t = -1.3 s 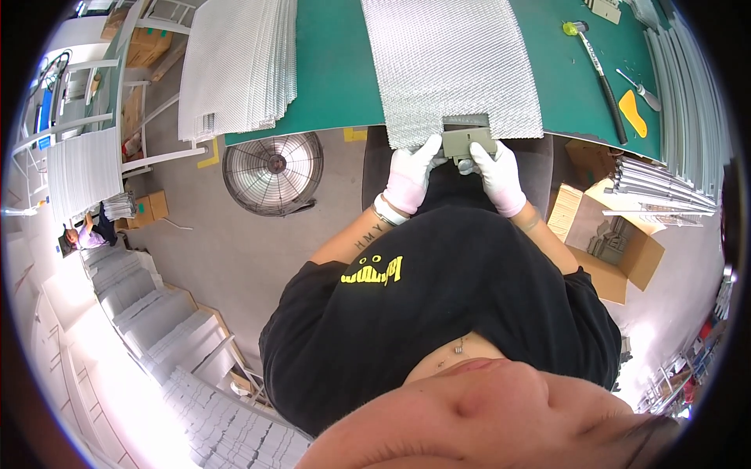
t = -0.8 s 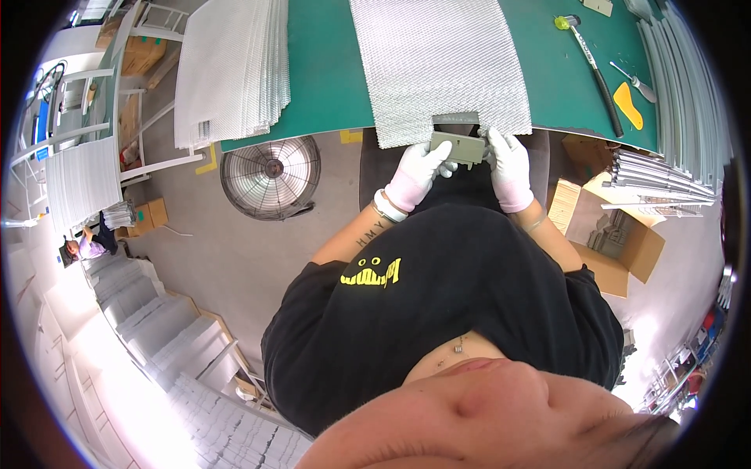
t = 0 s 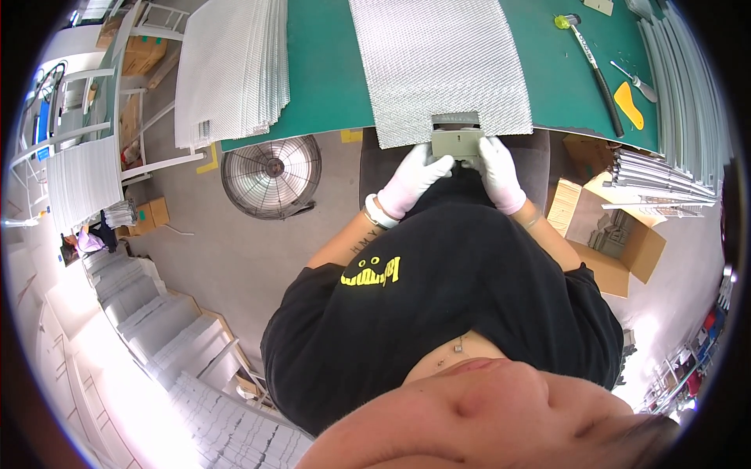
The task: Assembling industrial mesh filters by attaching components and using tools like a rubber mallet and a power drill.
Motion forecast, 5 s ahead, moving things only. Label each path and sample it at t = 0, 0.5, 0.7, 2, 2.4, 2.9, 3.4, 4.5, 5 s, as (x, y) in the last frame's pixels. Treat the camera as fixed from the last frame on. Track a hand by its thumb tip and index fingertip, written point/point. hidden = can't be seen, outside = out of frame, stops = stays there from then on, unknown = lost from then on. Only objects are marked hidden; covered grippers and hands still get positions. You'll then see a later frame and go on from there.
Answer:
notched silver mesh sheet: (442, 61) (443, 61) (443, 61) (456, 76) (451, 82) (452, 91) (454, 90) (458, 94) (458, 95)
gray plastic latch handle: (456, 144) (460, 148) (461, 148) (493, 156) (494, 152) (497, 165) (494, 167) stops
left hand: (447, 150)/(456, 150) (416, 130)/(434, 131) (417, 131)/(434, 135) (497, 129)/(510, 89) (496, 130)/(504, 88) (497, 145)/(502, 101) stops
right hand: (481, 136)/(467, 135) (467, 140)/(453, 140) (467, 140)/(455, 140) (501, 147)/(485, 141) (495, 143)/(483, 142) (505, 141)/(495, 142) (505, 145)/(492, 151) (501, 149)/(495, 144) (497, 149)/(492, 148)

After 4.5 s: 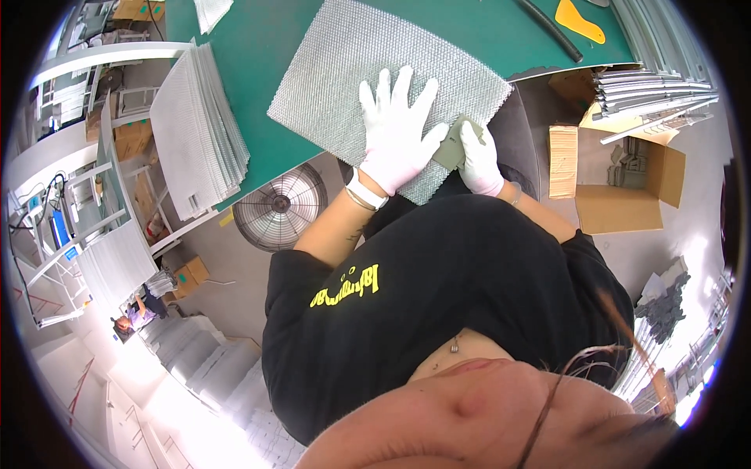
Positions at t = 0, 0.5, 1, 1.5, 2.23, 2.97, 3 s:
notched silver mesh sheet: (387, 91) (387, 93) (388, 94) (389, 93) (387, 97) (361, 30) (364, 23)
gray plastic latch handle: (456, 144) (455, 148) (454, 146) (455, 144) (455, 143) (397, 82) (400, 73)
right hand: (457, 125)/(452, 121) (455, 126)/(450, 127) (448, 134)/(439, 136) (451, 132)/(443, 131) (448, 123)/(441, 127) (607, 125)/(608, 129) (605, 125)/(604, 128)

